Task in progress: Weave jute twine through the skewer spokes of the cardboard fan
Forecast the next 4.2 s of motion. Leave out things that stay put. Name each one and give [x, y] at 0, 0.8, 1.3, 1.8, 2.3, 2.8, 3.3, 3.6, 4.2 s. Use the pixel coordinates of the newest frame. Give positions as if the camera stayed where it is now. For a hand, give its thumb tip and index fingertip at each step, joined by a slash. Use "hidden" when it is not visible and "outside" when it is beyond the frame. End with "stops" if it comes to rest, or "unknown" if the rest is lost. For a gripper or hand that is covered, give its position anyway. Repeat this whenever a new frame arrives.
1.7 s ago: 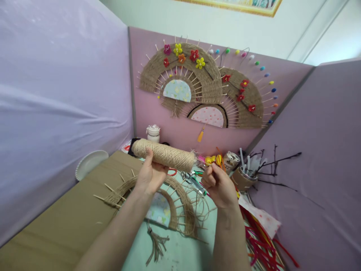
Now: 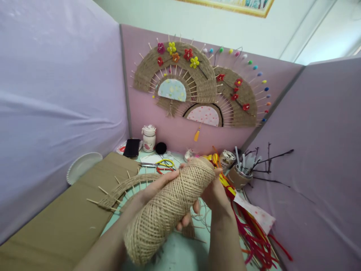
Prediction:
jute twine spool: [171, 207] [171, 167] [143, 161] [151, 154] [158, 153] [158, 155] [169, 194] [162, 196] [184, 220]
loose length of jute twine: [203, 215] [208, 207] [206, 211] [197, 204] [200, 210] [202, 213] [206, 211] [204, 212] hidden
left hand: [179, 169]/[197, 203] [157, 156]/[168, 155] [133, 147]/[147, 146] [139, 146]/[145, 140] [142, 146]/[155, 145] [147, 148]/[153, 146] [168, 158]/[184, 176] [167, 157]/[186, 178] [185, 177]/[218, 223]
right hand: [213, 165]/[191, 167] [257, 163]/[249, 177] [274, 178]/[272, 180] [179, 174]/[170, 171] [211, 161]/[207, 169] [199, 183]/[202, 196] [254, 167]/[251, 171] [235, 170]/[233, 172] [206, 178]/[207, 186]

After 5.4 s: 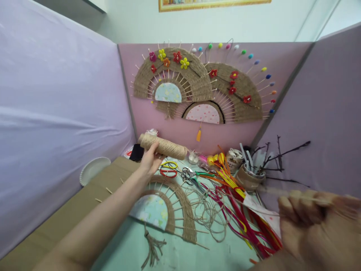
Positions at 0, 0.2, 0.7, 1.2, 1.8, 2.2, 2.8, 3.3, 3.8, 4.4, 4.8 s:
jute twine spool: [164, 147] [170, 138] [180, 143] [182, 143] [180, 145] [180, 145] [180, 145] [180, 145] hidden hidden hidden
half-woven fan with bare skewer spokes: [153, 205] [153, 205] [153, 205] [153, 205] [153, 205] [153, 205] [147, 195] [97, 143] [142, 141] [165, 155] [162, 151]
loose length of jute twine: [208, 212] [210, 211] [209, 204] [209, 210] [209, 214] [206, 219] [205, 219] [199, 224] [206, 218] [183, 208] [191, 200]
left hand: [159, 141]/[156, 138] [175, 138]/[167, 130] [185, 144]/[179, 136] [187, 143]/[180, 137] [178, 150]/[171, 144] [132, 226]/[126, 217] [136, 201]/[136, 197] [72, 158]/[81, 152] [121, 145]/[128, 140] [145, 142]/[153, 139] [143, 142]/[147, 139]
right hand: [337, 181]/[313, 211] [309, 173]/[295, 194] [237, 171]/[236, 170] [225, 174]/[222, 171] [221, 172]/[220, 171] [213, 169]/[218, 163] [207, 173]/[207, 167] [202, 171]/[208, 152] [242, 163]/[239, 166] [209, 147]/[200, 137] [197, 153]/[194, 153]

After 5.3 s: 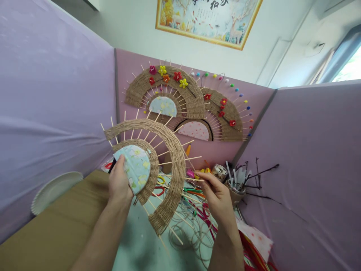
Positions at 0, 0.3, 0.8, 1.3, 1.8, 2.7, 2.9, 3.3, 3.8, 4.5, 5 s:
half-woven fan with bare skewer spokes: [144, 162] [140, 159] [140, 160] [163, 161] [164, 160] [151, 154] [145, 152] [134, 148] [134, 149] [122, 148] [127, 148]
left hand: [124, 157]/[128, 153] [120, 157]/[124, 154] [119, 159]/[123, 154] [149, 158]/[150, 161] [154, 164]/[154, 163] [152, 162]/[146, 148] [147, 161]/[140, 146] [141, 158]/[128, 145] [138, 158]/[128, 145] [134, 157]/[119, 146] [134, 157]/[122, 147]
right hand: [200, 180]/[195, 175] [203, 180]/[200, 180] [192, 182]/[188, 180] [209, 176]/[204, 178] [213, 180]/[208, 181] [213, 177]/[200, 174] [208, 177]/[198, 175] [198, 176]/[194, 178] [207, 176]/[193, 175] [193, 178]/[189, 180] [184, 189]/[179, 191]

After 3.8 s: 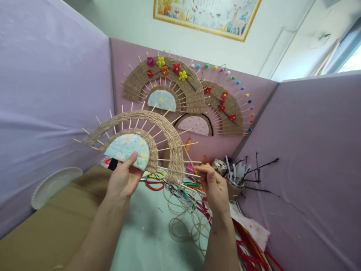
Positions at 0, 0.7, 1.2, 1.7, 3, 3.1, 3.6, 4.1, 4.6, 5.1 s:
half-woven fan with bare skewer spokes: [133, 143] [120, 142] [126, 142] [132, 144] [145, 148] [145, 148] [148, 149] [155, 155] [154, 155] [157, 159]
left hand: [137, 153]/[127, 139] [133, 151]/[117, 140] [133, 152]/[120, 141] [137, 153]/[126, 140] [144, 155]/[140, 142] [144, 155]/[140, 142] [146, 156]/[141, 142] [149, 159]/[149, 147] [143, 153]/[149, 149] [144, 157]/[149, 151]
right hand: [208, 170]/[194, 169] [193, 172]/[189, 174] [185, 183]/[180, 185] [193, 175]/[198, 186] [197, 175]/[197, 181] [200, 176]/[199, 180] [205, 177]/[204, 181] [202, 178]/[202, 184] [196, 175]/[198, 183] [205, 177]/[205, 181]

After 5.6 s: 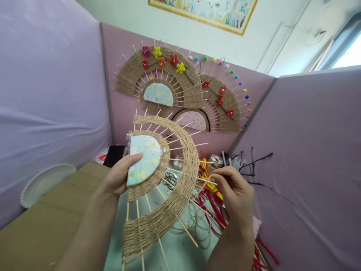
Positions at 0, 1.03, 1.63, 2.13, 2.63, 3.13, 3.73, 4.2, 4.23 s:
half-woven fan with bare skewer spokes: [156, 164] [157, 167] [159, 172] [160, 177] [165, 175] [171, 179] [163, 181] [158, 195] [157, 194]
loose length of jute twine: [193, 222] [194, 222] [198, 227] [204, 223] [202, 226] [198, 238] [192, 248] [211, 258] [211, 256]
left hand: [144, 156]/[151, 152] [146, 160]/[152, 155] [150, 165]/[155, 160] [151, 167]/[157, 161] [156, 164]/[159, 163] [160, 170]/[155, 172] [156, 160]/[156, 159] [157, 170]/[160, 174] [157, 169]/[160, 174]
right hand: [214, 173]/[213, 176] [210, 166]/[209, 171] [222, 170]/[222, 173] [208, 167]/[208, 171] [207, 162]/[206, 160] [210, 162]/[209, 162] [204, 168]/[204, 166] [220, 205]/[220, 192] [221, 204]/[222, 193]

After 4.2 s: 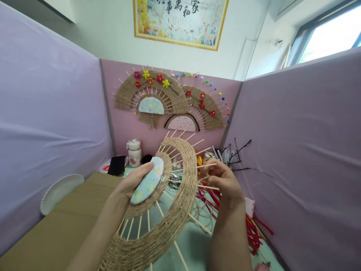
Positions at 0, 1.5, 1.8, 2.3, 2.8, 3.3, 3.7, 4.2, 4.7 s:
half-woven fan with bare skewer spokes: [159, 184] [170, 192] [168, 190] [158, 191] [157, 192] [158, 195] [157, 195] [167, 205] [171, 212]
loose length of jute twine: [202, 215] [205, 162] [201, 164] [198, 174] [196, 175] [195, 167] [195, 167] [209, 166] [211, 167]
left hand: [156, 164]/[159, 168] [163, 170]/[166, 165] [163, 160]/[165, 164] [158, 159]/[161, 163] [161, 161]/[161, 167] [163, 163]/[167, 165] [162, 162]/[167, 165] [175, 172]/[177, 178] [182, 178]/[185, 184]
right hand: [206, 176]/[207, 170] [201, 156]/[201, 161] [197, 158]/[197, 161] [198, 160]/[198, 163] [204, 158]/[202, 159] [194, 163]/[195, 163] [195, 164]/[193, 163] [207, 153]/[207, 154] [207, 155]/[207, 157]

